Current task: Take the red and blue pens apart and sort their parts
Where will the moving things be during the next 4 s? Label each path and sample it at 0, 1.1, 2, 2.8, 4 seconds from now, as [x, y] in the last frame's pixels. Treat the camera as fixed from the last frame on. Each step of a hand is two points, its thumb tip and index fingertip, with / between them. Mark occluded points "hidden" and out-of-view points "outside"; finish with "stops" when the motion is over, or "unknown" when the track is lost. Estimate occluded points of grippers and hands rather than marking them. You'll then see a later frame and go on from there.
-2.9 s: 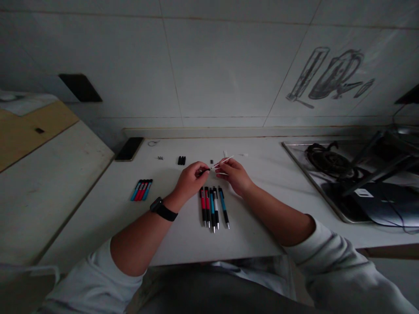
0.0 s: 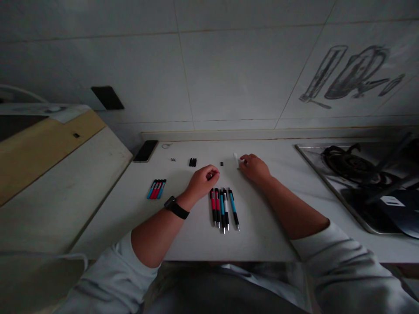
black pen grip: [210, 176] hidden hidden hidden [205, 168]
small pen spring: hidden [214, 165] [224, 163] stops
left hand: [219, 175]/[219, 175] [214, 166]/[213, 167] [207, 160]/[205, 161] [207, 160]/[205, 161] [213, 168]/[211, 161]
right hand: [242, 163]/[240, 160] [214, 165]/[213, 165] [228, 161]/[225, 160] [226, 164]/[225, 162] [230, 155]/[228, 156]

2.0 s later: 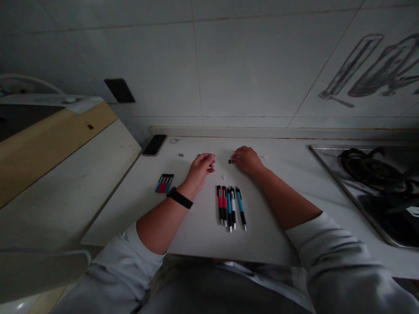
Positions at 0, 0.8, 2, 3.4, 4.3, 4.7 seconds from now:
black pen grip: hidden hidden [212, 165] [227, 166] [227, 165] [231, 162]
left hand: [215, 157]/[213, 158] [215, 157]/[214, 158] [222, 165]/[219, 159] [222, 165]/[222, 169] [221, 166]/[223, 164] [217, 161]/[218, 160]
right hand: [236, 159]/[233, 158] [234, 162]/[233, 160] [239, 153]/[236, 153] [233, 165]/[233, 168] [230, 167]/[231, 167] [235, 165]/[236, 162]

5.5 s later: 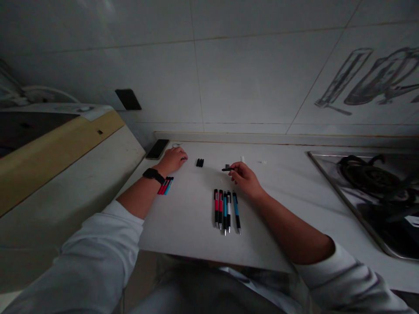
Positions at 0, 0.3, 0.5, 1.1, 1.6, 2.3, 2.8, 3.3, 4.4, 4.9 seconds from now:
black pen grip: [227, 169] [226, 170] [226, 171] [226, 172] [226, 173] [226, 173] [226, 174] [227, 175] [205, 162] hidden
left hand: [185, 161]/[187, 160] [185, 160]/[187, 160] [185, 160]/[186, 160] [184, 160]/[186, 159] [184, 159]/[186, 160] [184, 160]/[187, 160] [183, 160]/[187, 160] [220, 179]/[229, 165] [204, 169]/[207, 161] unknown
right hand: [231, 172]/[231, 169] [230, 173]/[230, 169] [230, 173]/[230, 169] [230, 174]/[229, 170] [229, 174]/[228, 171] [229, 175]/[228, 171] [230, 175]/[228, 171] [229, 174]/[231, 167] [227, 184]/[218, 183] [227, 183]/[220, 183]

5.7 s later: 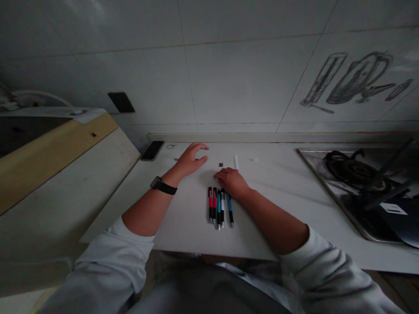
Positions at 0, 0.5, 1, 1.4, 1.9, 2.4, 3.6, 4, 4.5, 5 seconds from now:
small white pen plunger: hidden [239, 160] [273, 158] [265, 157] [262, 160] [260, 161] hidden hidden [250, 160] [250, 160]
blue pen barrel: [229, 203] [229, 203] [229, 203] [229, 203] [229, 203] [229, 203] [229, 203] [229, 203] [236, 200] [228, 183]
black pen grip: [231, 216] [231, 216] [231, 216] [231, 216] [231, 216] [231, 216] [231, 216] [231, 216] [242, 212] [238, 196]
left hand: [205, 157]/[208, 151] [211, 168]/[213, 169] [213, 170]/[215, 171] [214, 170]/[215, 173] [214, 172]/[216, 174] [215, 172]/[217, 174] stops
right hand: [221, 179]/[215, 178] [239, 161]/[239, 160] [273, 149]/[278, 149] [267, 153]/[268, 152] [262, 161]/[263, 159] [261, 161]/[261, 159] [262, 162]/[262, 160] [244, 163]/[243, 160] [232, 191]/[228, 187] [226, 182]/[224, 172]

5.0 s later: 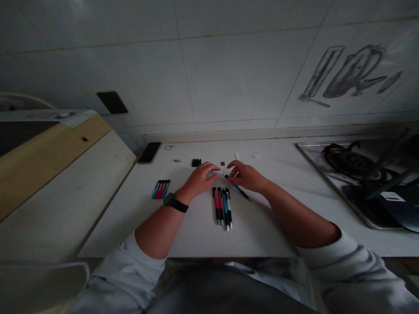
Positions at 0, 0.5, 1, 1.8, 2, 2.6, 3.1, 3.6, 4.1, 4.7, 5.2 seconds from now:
blue pen barrel: [232, 182] [219, 169] [219, 166] [219, 167] [218, 165] [218, 166] [217, 166] [218, 168] [211, 165] [211, 173] [203, 167]
black pen grip: [244, 194] [233, 176] [235, 168] [235, 167] [234, 166] [233, 168] [232, 169] [236, 170] [240, 169] stops
left hand: [219, 175]/[220, 172] [214, 167]/[214, 167] [209, 167]/[209, 165] [209, 167]/[209, 167] [208, 166]/[209, 165] [208, 166]/[208, 165] [208, 166]/[208, 166] [208, 167]/[209, 166] [203, 164]/[204, 162] [206, 169]/[208, 169] [200, 164]/[200, 159]
right hand: [230, 181]/[227, 170] [227, 177]/[225, 172] [231, 171]/[230, 171] [232, 169]/[229, 168] [231, 168]/[230, 169] [231, 170]/[231, 170] [230, 170]/[231, 171] [230, 173]/[228, 170] [234, 170]/[232, 173] [237, 173]/[235, 175] [237, 172]/[236, 174]

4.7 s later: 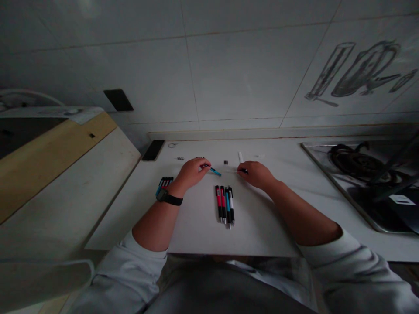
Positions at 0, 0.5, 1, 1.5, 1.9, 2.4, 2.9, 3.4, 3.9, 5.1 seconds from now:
blue pen barrel: [214, 171] [207, 165] [181, 160] [179, 186] [182, 186] [170, 188] stops
black pen grip: [244, 170] [244, 170] [244, 170] [242, 170] [243, 170] [242, 171] [240, 171] [232, 174] [222, 173] [214, 174]
white ink refill: [231, 171] [232, 171] [232, 169] [230, 170] [231, 169] [231, 172] [230, 167] [232, 160] [235, 161] [247, 158]
left hand: [209, 168]/[211, 167] [203, 162]/[204, 158] [178, 151]/[177, 150] [180, 177]/[180, 176] [186, 178]/[185, 177] [176, 180]/[175, 179] [174, 181]/[173, 179] [215, 172]/[213, 169] [223, 176]/[225, 169] [221, 173]/[221, 174]
right hand: [240, 172]/[238, 174] [240, 171]/[238, 173] [239, 171]/[238, 173] [238, 171]/[237, 173] [238, 171]/[237, 173] [238, 171]/[237, 173] [234, 172]/[233, 173] [230, 166]/[231, 167] [232, 164]/[234, 166] [246, 160]/[246, 156]

